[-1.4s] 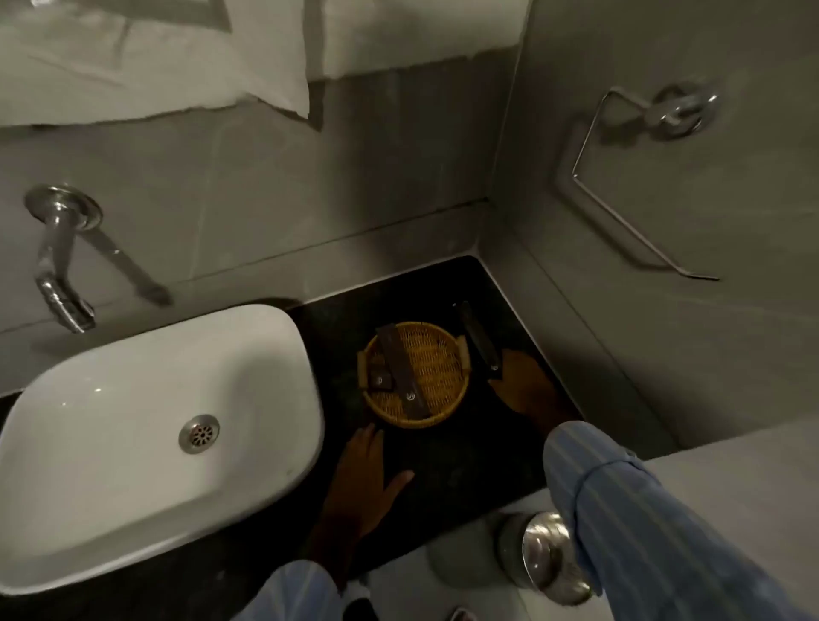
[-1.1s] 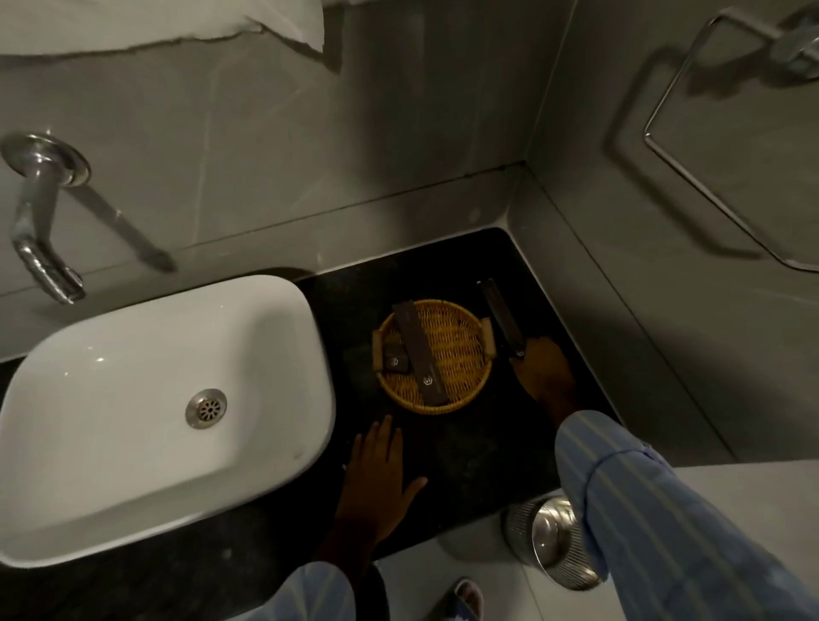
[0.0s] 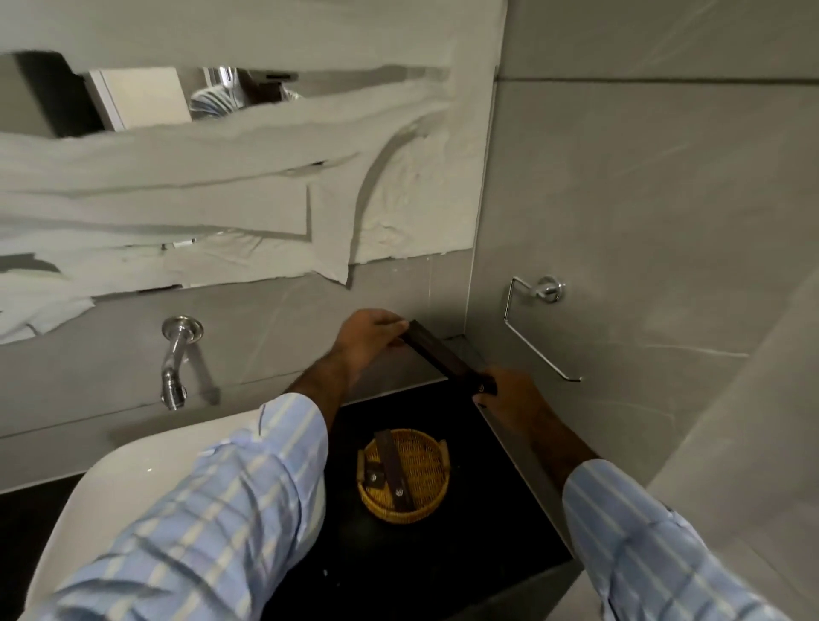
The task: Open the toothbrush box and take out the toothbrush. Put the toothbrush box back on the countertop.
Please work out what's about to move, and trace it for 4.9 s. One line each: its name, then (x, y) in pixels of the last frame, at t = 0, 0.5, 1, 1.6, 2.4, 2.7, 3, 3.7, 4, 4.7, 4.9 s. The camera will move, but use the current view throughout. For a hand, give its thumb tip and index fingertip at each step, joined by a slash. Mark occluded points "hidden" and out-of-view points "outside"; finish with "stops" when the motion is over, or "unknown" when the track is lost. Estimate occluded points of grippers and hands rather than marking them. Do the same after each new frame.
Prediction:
long dark brown toothbrush box: (444, 357) (444, 332) (457, 317) (437, 266) (445, 253) (451, 249) (498, 196) (498, 410) (522, 533) outside outside
white toothbrush: hidden hidden hidden hidden hidden hidden (421, 321) (450, 404) (491, 513) outside outside
small red and blue toothpaste tube: hidden hidden hidden hidden (409, 327) (409, 342) (395, 358) (442, 438) (486, 549) outside outside
left hand: (406, 327)/(408, 331) (402, 300)/(399, 305) (404, 304)/(401, 304) (381, 329)/(398, 322) (401, 326)/(412, 324) (412, 338)/(416, 334) (399, 356)/(403, 349) (446, 434)/(449, 437) (487, 540)/(488, 545) outside outside
right hand: (475, 399)/(480, 382) (482, 366)/(477, 345) (448, 306)/(433, 317) (420, 272)/(426, 273) (430, 254)/(442, 253) (442, 247)/(452, 247) (488, 197)/(493, 201) (497, 413)/(496, 423) (526, 525)/(527, 535) outside outside

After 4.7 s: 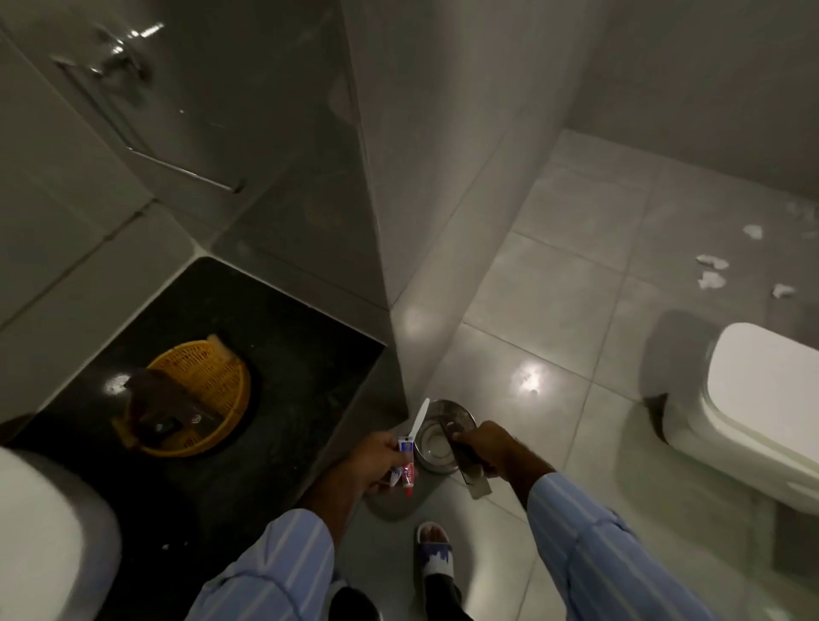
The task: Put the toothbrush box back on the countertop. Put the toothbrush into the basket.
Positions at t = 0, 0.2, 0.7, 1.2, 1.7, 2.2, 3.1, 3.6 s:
long dark brown toothbrush box: (466, 456) (469, 448) (437, 454) (437, 454) (437, 454) hidden hidden hidden
white toothbrush: (413, 433) (411, 428) (414, 423) (371, 388) (311, 389) (127, 350) (157, 363) (164, 361)
small red and blue toothpaste tube: (407, 466) (405, 462) (400, 453) (348, 425) (280, 387) (196, 341) (189, 340) (191, 350)
left hand: (409, 456)/(408, 455) (407, 453)/(407, 450) (406, 444)/(402, 441) (366, 392)/(364, 395) (284, 383)/(285, 383) (95, 332)/(82, 348) (150, 335)/(143, 343) (159, 340)/(150, 330)
right hand: (456, 430)/(461, 440) (461, 421)/(467, 436) (437, 392)/(442, 395) (372, 384)/(370, 381) (297, 388)/(300, 377) (176, 342)/(162, 331) (185, 334)/(180, 328) (188, 343)/(188, 338)

